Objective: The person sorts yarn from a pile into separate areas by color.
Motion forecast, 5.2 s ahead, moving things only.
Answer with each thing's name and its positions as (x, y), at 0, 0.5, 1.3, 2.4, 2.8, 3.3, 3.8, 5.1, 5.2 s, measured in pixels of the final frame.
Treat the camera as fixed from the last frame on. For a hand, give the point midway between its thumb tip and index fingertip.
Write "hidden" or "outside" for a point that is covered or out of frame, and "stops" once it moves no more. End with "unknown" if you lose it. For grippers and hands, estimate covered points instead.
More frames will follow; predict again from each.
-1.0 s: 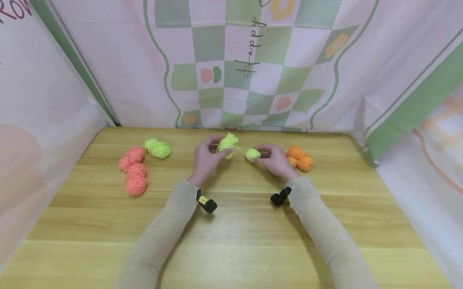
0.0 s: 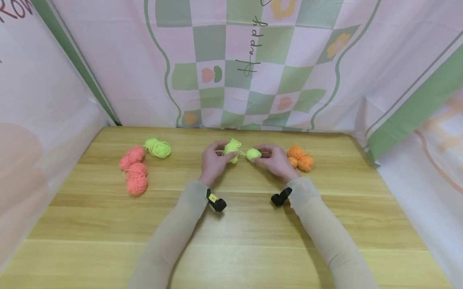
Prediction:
lime green yarn skein: (158, 148) (158, 148) (158, 148) (158, 148) (158, 148) (158, 148) (163, 149) (177, 146) (177, 146)
left hand: (242, 147) (243, 147) (248, 148) (212, 131) (187, 125) (169, 128) (170, 140) (184, 149) (184, 149)

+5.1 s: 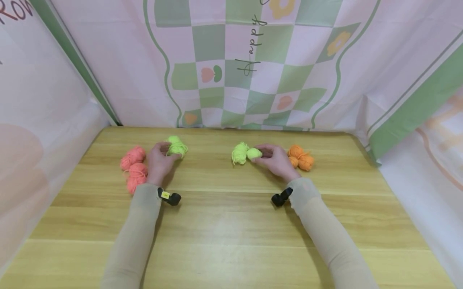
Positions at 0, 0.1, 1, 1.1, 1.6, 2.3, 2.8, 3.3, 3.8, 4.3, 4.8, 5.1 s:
lime green yarn skein: (176, 146) (177, 146) (179, 146) (180, 145) (183, 141) (190, 141) (204, 143) (214, 149) (220, 148) (225, 149) stops
left hand: (184, 149) (184, 149) (185, 148) (186, 148) (189, 145) (197, 145) (211, 148) (220, 153) (227, 152) (231, 152) stops

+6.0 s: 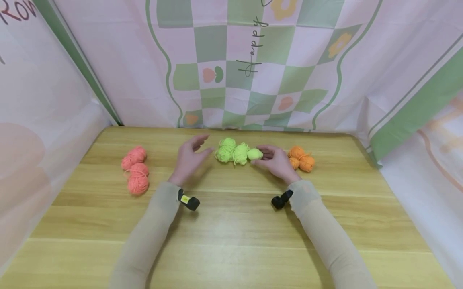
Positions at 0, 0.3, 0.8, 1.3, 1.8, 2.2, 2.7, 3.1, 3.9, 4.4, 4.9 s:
smaller coral pink yarn skein: (135, 157) (135, 157) (135, 157) (135, 157) (135, 157) (135, 157) (135, 157) (136, 157) (149, 164) stops
larger coral pink yarn skein: (138, 179) (138, 179) (138, 179) (138, 179) (138, 179) (138, 179) (138, 179) (138, 179) (138, 179) (138, 179) (144, 194)
left hand: (220, 141) (211, 138) (193, 138) (178, 141) (159, 142) (138, 143) (132, 148) (138, 153) (154, 162) stops
right hand: (264, 154) (264, 154) (264, 151) (259, 149) (240, 159) (224, 167) (204, 176) (184, 182) (170, 191) (163, 184) (159, 187)

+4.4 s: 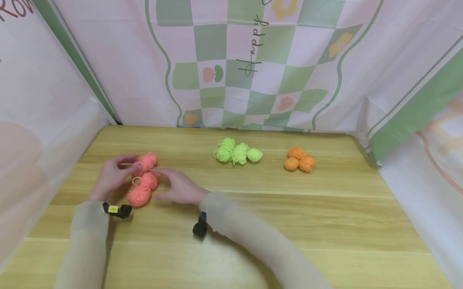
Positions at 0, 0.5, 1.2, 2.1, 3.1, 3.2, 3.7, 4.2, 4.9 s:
larger coral pink yarn skein: (143, 189) (142, 195) (150, 190) (178, 177) (225, 175) (230, 178) (242, 187) (256, 194) (263, 198)
right hand: (162, 183) (157, 187) (167, 186) (195, 173) (241, 172) (245, 174) (258, 183) (273, 189) (279, 191)

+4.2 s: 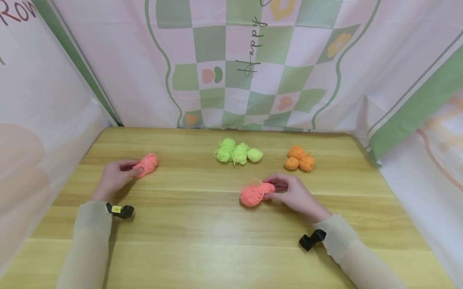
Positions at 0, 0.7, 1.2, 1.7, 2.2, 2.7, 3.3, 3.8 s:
smaller coral pink yarn skein: (146, 165) (147, 165) (156, 164) (168, 160) (183, 162) (197, 164) (218, 173) (233, 180)
left hand: (152, 165) (153, 166) (161, 162) (173, 159) (189, 161) (203, 163) (224, 173) (240, 179)

